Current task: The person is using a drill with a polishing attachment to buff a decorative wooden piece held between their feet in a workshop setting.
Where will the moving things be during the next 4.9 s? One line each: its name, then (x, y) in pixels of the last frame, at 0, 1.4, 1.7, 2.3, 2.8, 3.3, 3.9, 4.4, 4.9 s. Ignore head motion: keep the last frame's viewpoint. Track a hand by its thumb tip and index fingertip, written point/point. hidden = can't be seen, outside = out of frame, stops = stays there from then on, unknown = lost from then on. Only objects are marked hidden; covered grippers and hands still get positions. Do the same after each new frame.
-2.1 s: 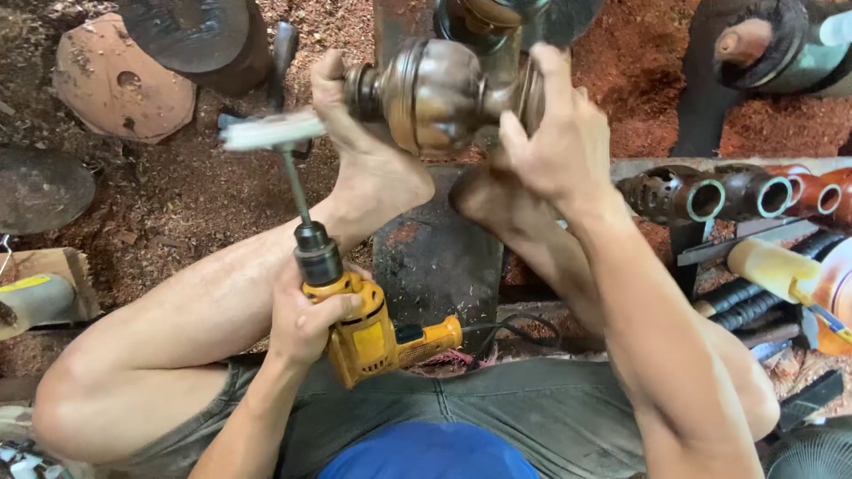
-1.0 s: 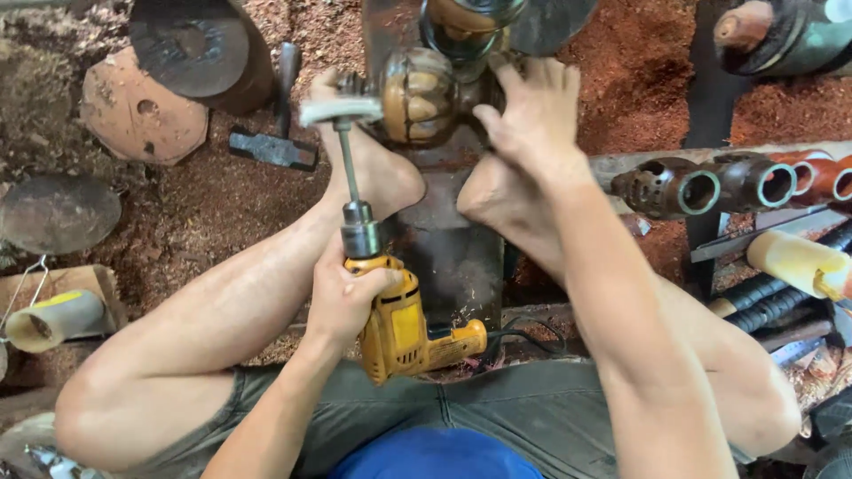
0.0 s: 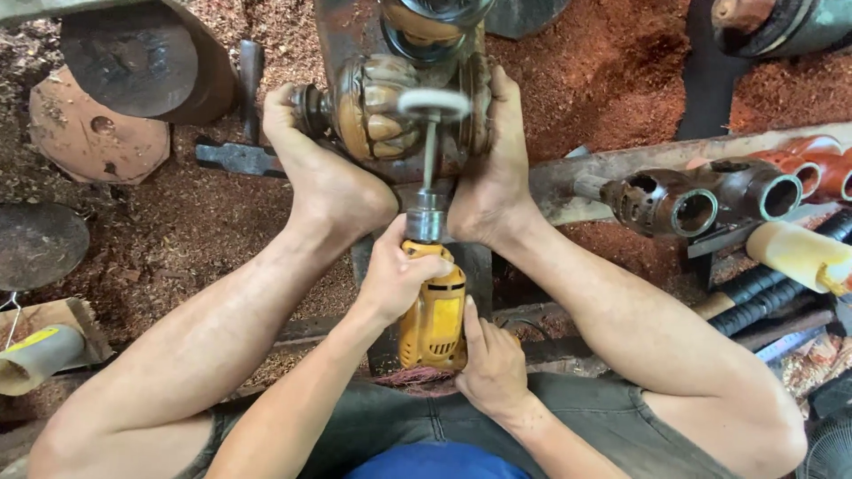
yellow drill with polishing wheel: (431, 282) (403, 259) (402, 284) (428, 271) (399, 296) (429, 281) (379, 321) (359, 312) (389, 273)
left hand: (447, 264)/(435, 237) (413, 238)/(404, 210) (407, 264)/(402, 222) (446, 249)/(434, 226) (406, 278)/(397, 241) (445, 262)/(435, 235) (386, 306)/(376, 268) (358, 294)/(348, 257) (397, 249)/(384, 218)
right hand: (469, 361)/(473, 298) (455, 339)/(448, 271) (457, 358)/(445, 290) (465, 355)/(470, 289) (449, 373)/(442, 305) (465, 353)/(468, 293) (440, 310)/(452, 243) (453, 111)/(461, 63) (537, 67)/(426, 53)

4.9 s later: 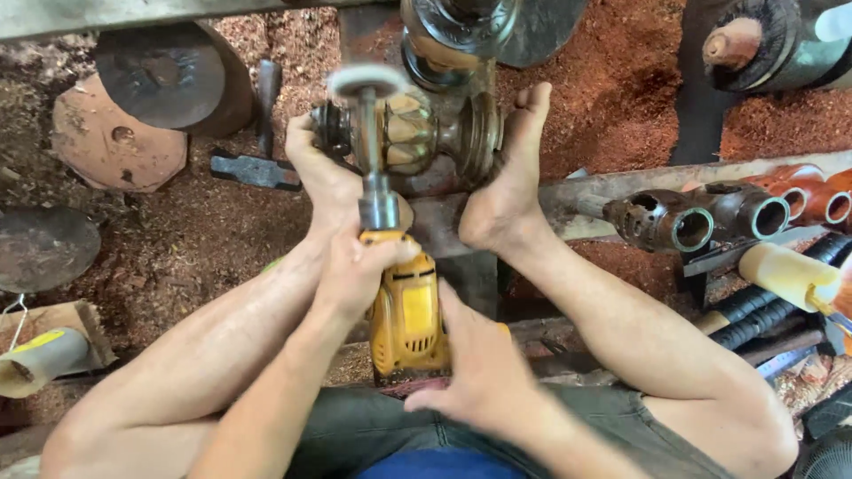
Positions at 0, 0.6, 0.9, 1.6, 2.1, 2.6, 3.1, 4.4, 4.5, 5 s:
yellow drill with polishing wheel: (402, 273) (411, 279) (430, 265) (441, 273) (410, 259) (430, 277) (405, 272) (428, 288) (426, 290) (406, 274)
left hand: (410, 250)/(397, 221) (419, 255)/(407, 229) (442, 239)/(427, 213) (454, 250)/(440, 227) (422, 235)/(407, 207) (448, 254)/(433, 229) (420, 251)/(407, 219) (444, 270)/(433, 246) (442, 273)/(430, 249) (417, 250)/(406, 228)
right hand: (547, 84)/(445, 69) (547, 74)/(457, 56) (546, 74)/(444, 70) (537, 78)/(459, 67) (446, 343)/(451, 271) (454, 355)/(468, 291) (444, 354)/(448, 285) (454, 357)/(464, 301) (451, 360)/(462, 304) (442, 348)/(447, 283)

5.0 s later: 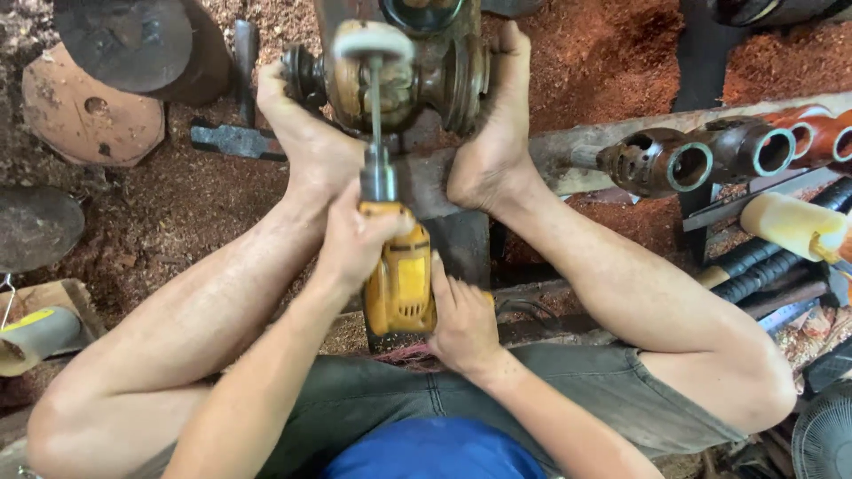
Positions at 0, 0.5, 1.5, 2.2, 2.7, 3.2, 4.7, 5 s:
yellow drill with polishing wheel: (397, 246) (412, 261) (346, 298) (376, 258) (410, 223) (430, 237) (406, 251) (404, 242)
left hand: (407, 220)/(395, 198) (425, 236)/(412, 211) (346, 284)/(323, 244) (384, 233)/(361, 205) (418, 198)/(403, 169) (443, 215)/(428, 193) (413, 227)/(400, 200) (410, 217)/(399, 190)
right hand: (438, 321)/(440, 254) (438, 329)/(450, 268) (435, 200)/(478, 130) (453, 91)/(452, 68) (522, 14)/(447, 10) (506, 18)/(434, 10) (499, 19)/(427, 7) (500, 20)/(435, 4)

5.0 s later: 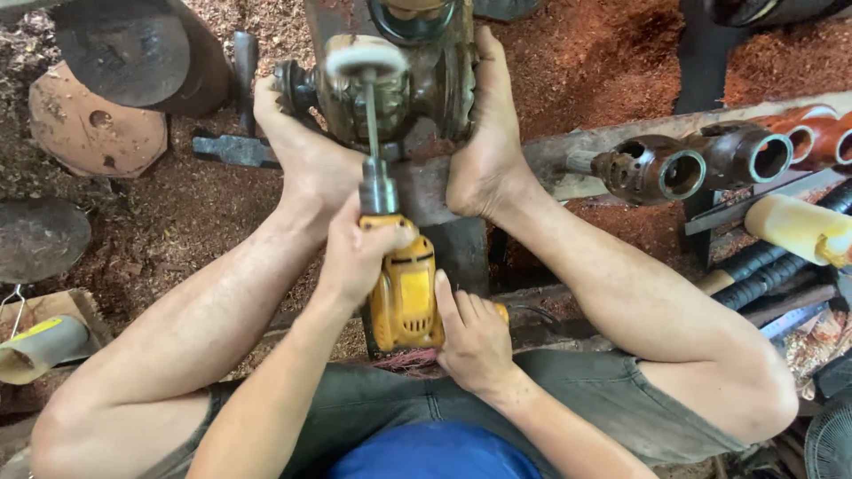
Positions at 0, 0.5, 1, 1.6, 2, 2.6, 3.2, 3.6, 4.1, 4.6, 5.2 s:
yellow drill with polishing wheel: (401, 258) (411, 249) (392, 256) (423, 259) (416, 272) (398, 279) (416, 270) (412, 282) (396, 288) (390, 276) (331, 287)
left hand: (407, 231)/(395, 204) (423, 222)/(409, 197) (396, 233)/(384, 207) (436, 234)/(424, 213) (428, 247)/(414, 224) (405, 256)/(391, 235) (432, 247)/(418, 223) (424, 261)/(411, 234) (405, 262)/(392, 239) (398, 252)/(385, 223) (321, 267)/(301, 235)
right hand: (490, 37)/(425, 22) (491, 37)/(423, 29) (486, 40)/(427, 21) (482, 40)/(414, 32) (480, 43)/(422, 31) (483, 41)/(423, 28) (482, 42)/(414, 41) (483, 47)/(415, 41) (478, 56)/(431, 27) (484, 46)/(414, 39) (419, 91)/(400, 29)

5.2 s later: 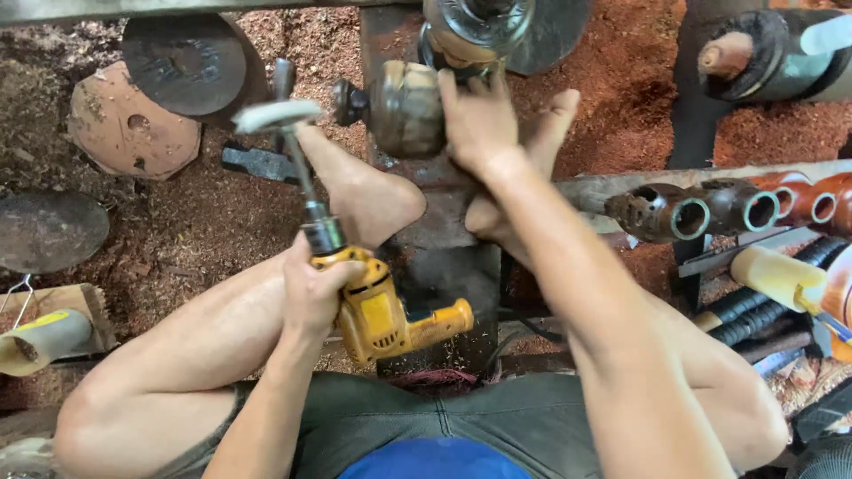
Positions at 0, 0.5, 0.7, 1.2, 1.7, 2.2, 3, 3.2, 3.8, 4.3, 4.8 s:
yellow drill with polishing wheel: (363, 286) (405, 275) (432, 252) (448, 270) (453, 273) (447, 276) (443, 281) (437, 278) (435, 289) (451, 271) (441, 289)
carved wooden ornament: (419, 108) (431, 122) stops
left hand: (357, 266)/(340, 235) (413, 251)/(401, 221) (441, 229)/(429, 206) (455, 250)/(442, 226) (463, 254)/(452, 235) (452, 253)/(441, 229) (448, 263)/(438, 237) (443, 258)/(430, 234) (437, 267)/(429, 243) (463, 250)/(451, 230) (444, 269)/(432, 241)
right hand: (455, 120)/(448, 66) (484, 104)/(439, 90) (525, 79)/(468, 65) (532, 76)/(471, 64) (530, 75)/(473, 69) (520, 110)/(497, 64) (529, 80)/(479, 59) (533, 81)/(477, 67) (531, 80)/(480, 64) (530, 78)/(476, 77) (519, 111)/(502, 62)

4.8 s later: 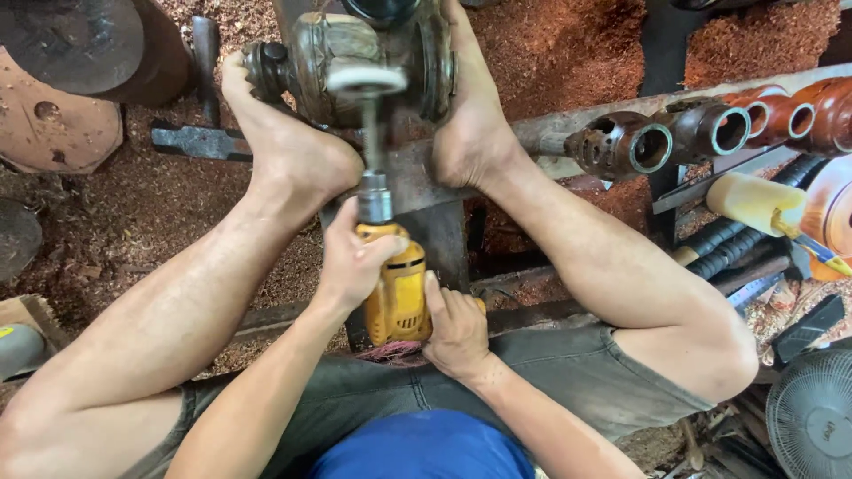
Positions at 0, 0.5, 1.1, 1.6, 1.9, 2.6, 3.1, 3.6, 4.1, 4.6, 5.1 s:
yellow drill with polishing wheel: (395, 262) (401, 260) (318, 286) (346, 262) (377, 237) (415, 252) (418, 252) (405, 264) (412, 249) (388, 263) (412, 223)
left hand: (400, 238)/(385, 209) (410, 232)/(397, 206) (309, 265)/(285, 222) (349, 239)/(330, 211) (379, 208)/(361, 181) (423, 222)/(405, 201) (428, 226)/(411, 200) (411, 239)/(393, 217) (421, 220)/(406, 195) (393, 239)/(375, 218) (422, 195)/(407, 173)
right hand: (447, 40)/outside (449, 43)/outside (355, 125)/(334, 15) (355, 131)/(349, 23) (399, 341)/(414, 250) (451, 323)/(458, 259) (450, 317)/(457, 260) (439, 324)/(438, 270) (442, 307)/(452, 254) (423, 315)/(426, 267) (441, 291)/(452, 231)

